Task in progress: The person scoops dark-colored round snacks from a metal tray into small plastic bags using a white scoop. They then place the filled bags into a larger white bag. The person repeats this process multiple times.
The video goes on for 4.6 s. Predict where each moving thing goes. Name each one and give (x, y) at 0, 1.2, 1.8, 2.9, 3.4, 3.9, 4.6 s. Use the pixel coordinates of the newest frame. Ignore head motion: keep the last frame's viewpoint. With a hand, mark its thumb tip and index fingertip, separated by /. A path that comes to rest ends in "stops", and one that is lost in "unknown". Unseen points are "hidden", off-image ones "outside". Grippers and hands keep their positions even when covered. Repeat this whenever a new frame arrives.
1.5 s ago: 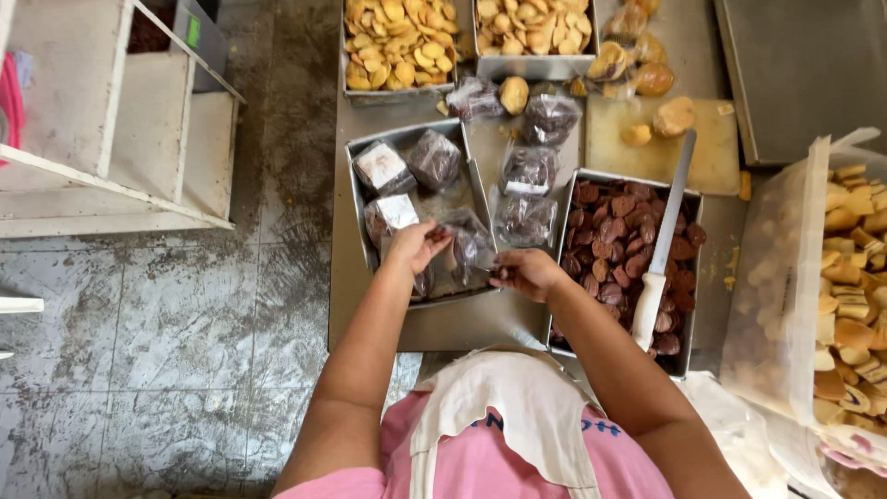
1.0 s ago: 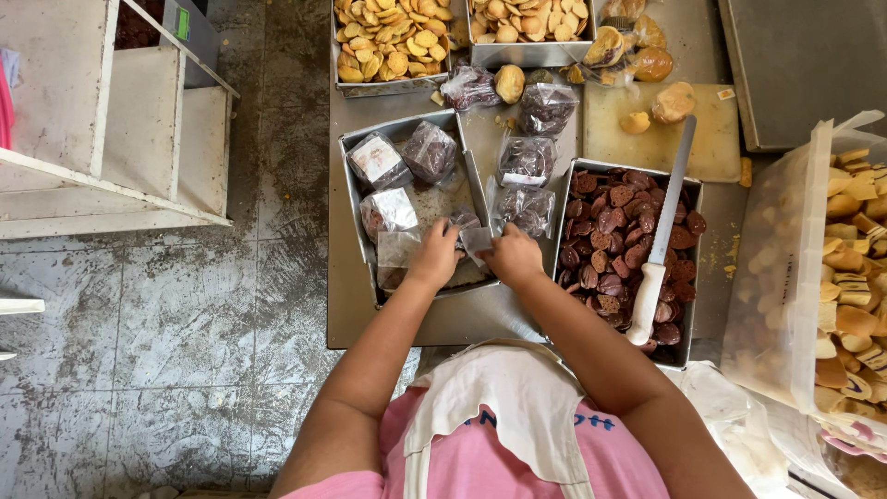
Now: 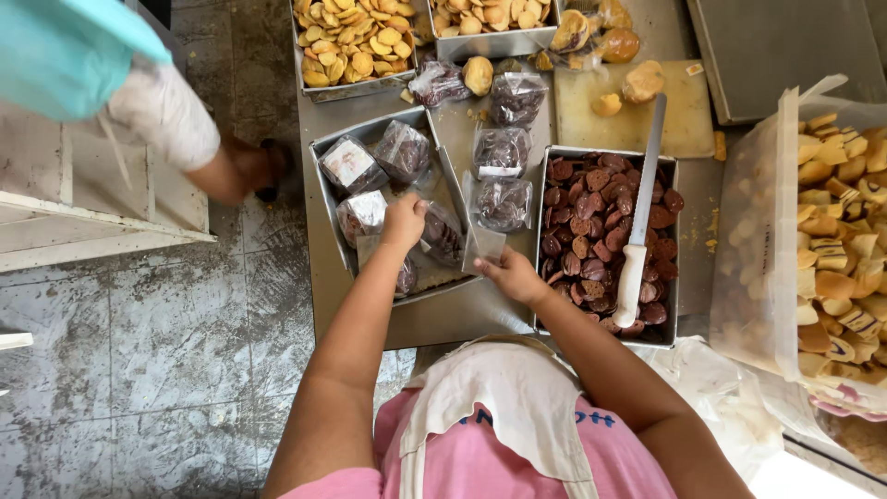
white-handled serrated knife: (640, 222) (640, 222) (640, 222) (640, 222) (642, 224) (569, 215) (564, 193)
small clear cookie bag: (450, 236) (427, 208) (752, 394) hidden hidden hidden hidden
small clear cookie bag: (388, 269) (388, 269) (388, 269) (394, 278) (444, 237) (523, 188) (570, 208)
left hand: (424, 202)/(418, 204) (377, 219)/(376, 204) (382, 298)/(369, 245) (384, 275)/(376, 268) (418, 220)/(421, 218) (505, 173)/(501, 172) (565, 187)/(564, 182)
right hand: (479, 263)/(483, 257) (454, 209)/(463, 188) (774, 419)/(788, 399) (671, 422)/(694, 431) (615, 272)/(645, 263) (595, 317)/(614, 287) (571, 274)/(590, 260)

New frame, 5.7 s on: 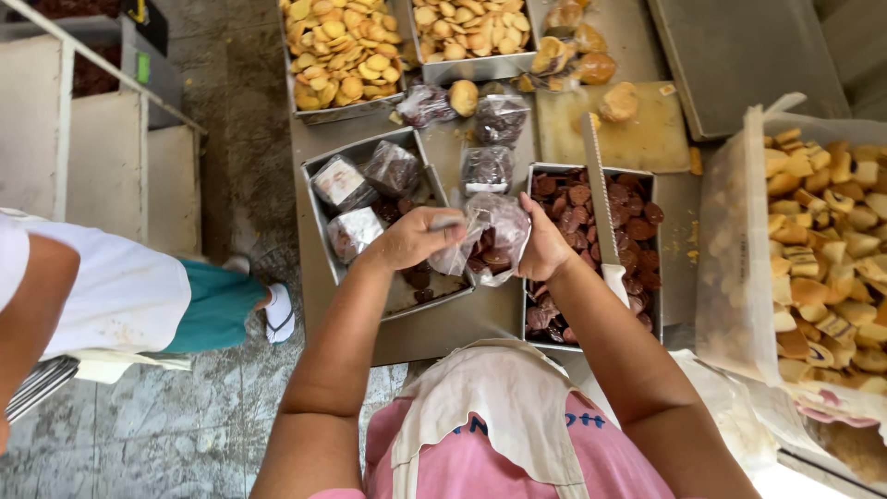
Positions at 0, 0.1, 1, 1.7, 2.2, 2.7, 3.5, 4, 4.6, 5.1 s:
white-handled serrated knife: (606, 236) (606, 236) (606, 236) (606, 236) (606, 236) (606, 236) (606, 244) outside outside outside
small clear cookie bag: (486, 238) (465, 236) (416, 235) (708, 417) hidden hidden hidden hidden hidden hidden
large white plastic bag: (723, 413) (723, 413) (723, 413) (723, 413) (723, 413) (723, 413) (723, 413) (723, 413) (695, 445) (681, 457)
left hand: (465, 233)/(456, 246) (428, 256)/(425, 247) (376, 250)/(370, 232) (434, 289)/(436, 266) (401, 286)/(390, 263) (468, 304)/(462, 296) (479, 353)/(478, 348) (591, 428)/(574, 425) (612, 421)/(599, 425) (585, 449)/(575, 457)
right hand: (524, 194)/(478, 215) (494, 210)/(469, 203) (443, 263)/(429, 225) (705, 426)/(746, 410) (617, 383)/(639, 364) (602, 369)/(626, 352) (597, 317)/(626, 283) outside outside (630, 483)/(631, 482)

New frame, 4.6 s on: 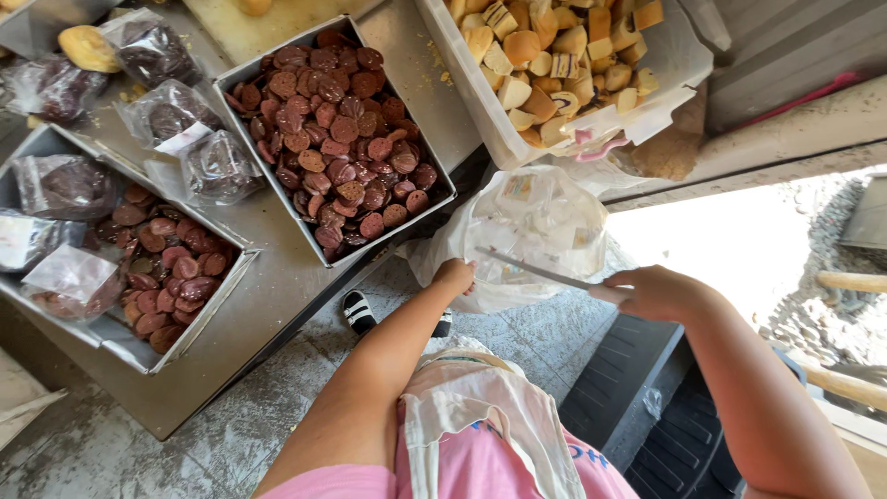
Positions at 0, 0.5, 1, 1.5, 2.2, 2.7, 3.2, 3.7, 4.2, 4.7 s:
white-handled serrated knife: (565, 281) (595, 289) (632, 298) (606, 265) (578, 229) (395, 153) (325, 148) (317, 126) stops
small clear cookie bag: (72, 283) (72, 283) (72, 283) (72, 283) (72, 283) (90, 274) (70, 296) (53, 284) (118, 274) (69, 267)
large white plastic bag: (529, 236) (526, 253) (528, 246) (529, 249) (525, 235) stops
left hand: (478, 261)/(473, 272) (470, 299)/(470, 310) (474, 288)/(468, 305) (468, 301)/(459, 314) (319, 261)/(320, 261) (64, 290)/(26, 251) (48, 300)/(52, 293) (15, 284)/(40, 281) (58, 273)/(92, 284) outside/(10, 281)
right hand: (620, 311)/(602, 284) (519, 299)/(521, 297) (720, 354)/(700, 312) (537, 268)/(537, 268) (585, 280)/(589, 270) (418, 258)/(426, 239) (280, 220)/(280, 185) (17, 324)/(4, 290) (94, 249)/(107, 243) (62, 221)/(63, 262)

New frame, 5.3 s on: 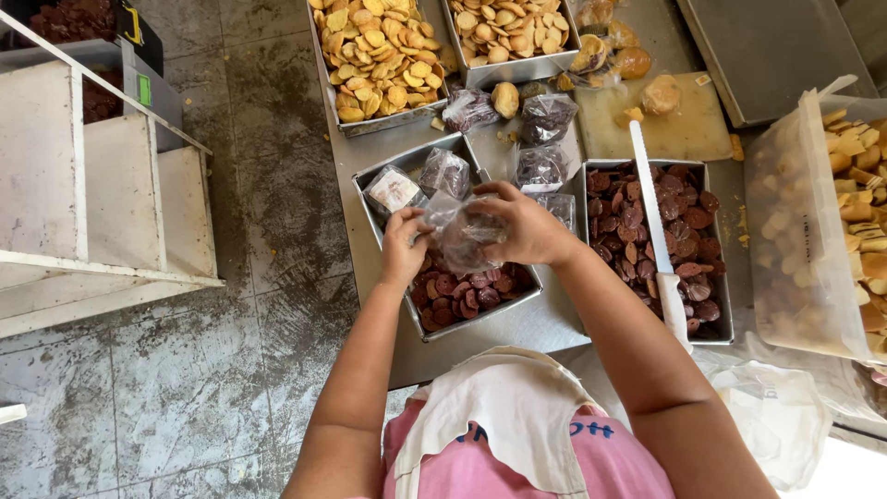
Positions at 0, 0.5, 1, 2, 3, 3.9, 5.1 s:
white-handled serrated knife: (661, 243) (661, 243) (661, 243) (661, 243) (666, 235) (609, 233) (476, 221)
small clear cookie bag: (463, 231) (498, 226) (646, 276) hidden hidden hidden hidden
small clear cookie bag: (394, 193) (394, 193) (394, 193) (394, 193) (411, 190) (440, 222) (491, 218)
left hand: (433, 235)/(432, 230) (450, 224)/(449, 219) (492, 264)/(489, 238) (421, 272)/(419, 256) (402, 186)/(385, 167) (449, 220)/(427, 204) (471, 217)/(469, 214)
right hand: (485, 257)/(468, 208) (528, 251)/(515, 205) (691, 291)/(687, 251) (693, 380)/(689, 374) (658, 295)/(690, 282) (643, 314)/(653, 294) (526, 289)/(535, 286)

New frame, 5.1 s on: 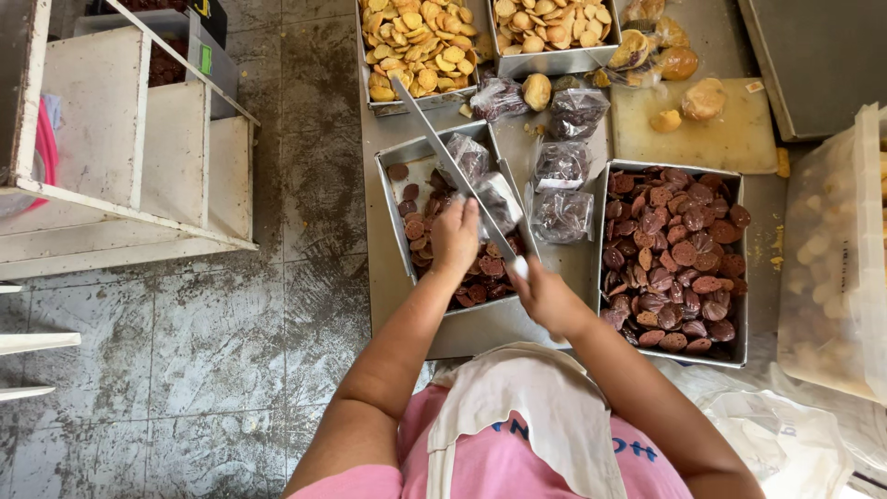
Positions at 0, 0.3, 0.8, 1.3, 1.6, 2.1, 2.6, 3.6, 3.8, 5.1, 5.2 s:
white-handled serrated knife: (478, 208) (497, 255) (684, 230) (680, 230) (680, 230) (680, 230) (680, 230) (680, 230) (680, 230) (502, 228) (508, 239)
small clear cookie bag: (492, 205) (466, 190) (439, 211) (455, 218) (447, 220) (446, 168) (440, 139) hidden hidden hidden hidden
small clear cookie bag: (467, 157) (467, 157) (467, 157) (467, 157) (467, 157) (467, 157) (468, 156) (469, 155) (467, 162) (478, 171) (476, 164)
left hand: (469, 201)/(469, 199) (428, 183)/(435, 188) (416, 197)/(425, 200) (436, 207)/(442, 216) (407, 205)/(414, 206) (408, 181)/(409, 182) (397, 168)/(395, 151) (476, 163)/(447, 138) (469, 154)/(449, 149) (451, 169)/(455, 187) (448, 160)/(452, 179)
right hand: (511, 277)/(523, 276) (535, 311)/(539, 312) (639, 286)/(678, 265) (471, 184)/(468, 175) (491, 171)/(468, 183) (466, 158)/(464, 133) (460, 165)/(461, 134) (686, 409)/(713, 410) (783, 405)/(791, 405) (541, 308)/(549, 274) (550, 319)/(559, 284)

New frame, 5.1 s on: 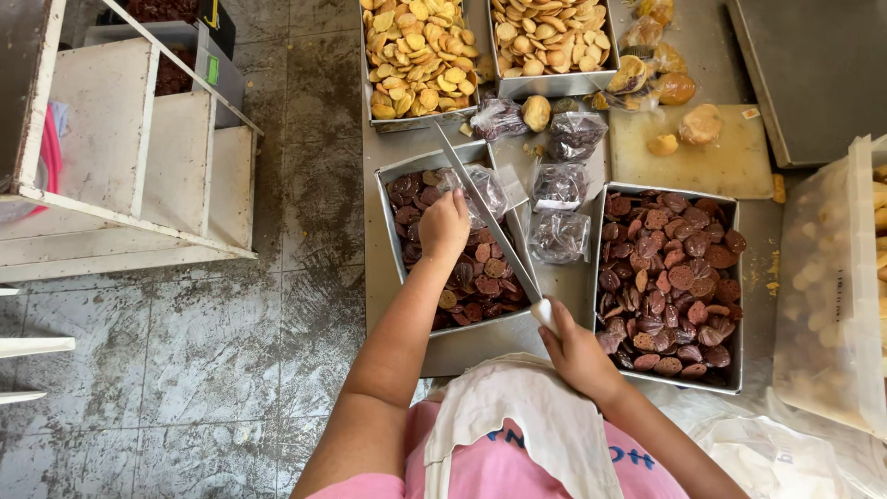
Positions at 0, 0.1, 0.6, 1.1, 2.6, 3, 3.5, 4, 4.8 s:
white-handled serrated knife: (506, 249) (511, 261) (508, 258) (660, 252) stops
small clear cookie bag: (484, 193) (482, 185) (485, 197) (419, 209) (358, 253) (413, 230) (461, 214) (410, 222) (480, 202)
round brown cookie pieces: hidden hidden hidden hidden (442, 258) (552, 268) hidden hidden hidden
left hand: (458, 191)/(460, 208) (456, 183)/(458, 200) (459, 187)/(466, 206) (378, 208)/(394, 220) (323, 262)/(341, 273) (371, 232)/(383, 250) (415, 211)/(425, 225) (369, 225)/(383, 241) (441, 211)/(445, 206)
right hand: (542, 332)/(551, 298) (551, 343)/(561, 309) (543, 328)/(548, 299) (625, 303)/(648, 276) (445, 255)/(444, 252) (560, 265)/(556, 261) (798, 460)/(804, 466) (669, 332)/(671, 330) (517, 168)/(503, 169)

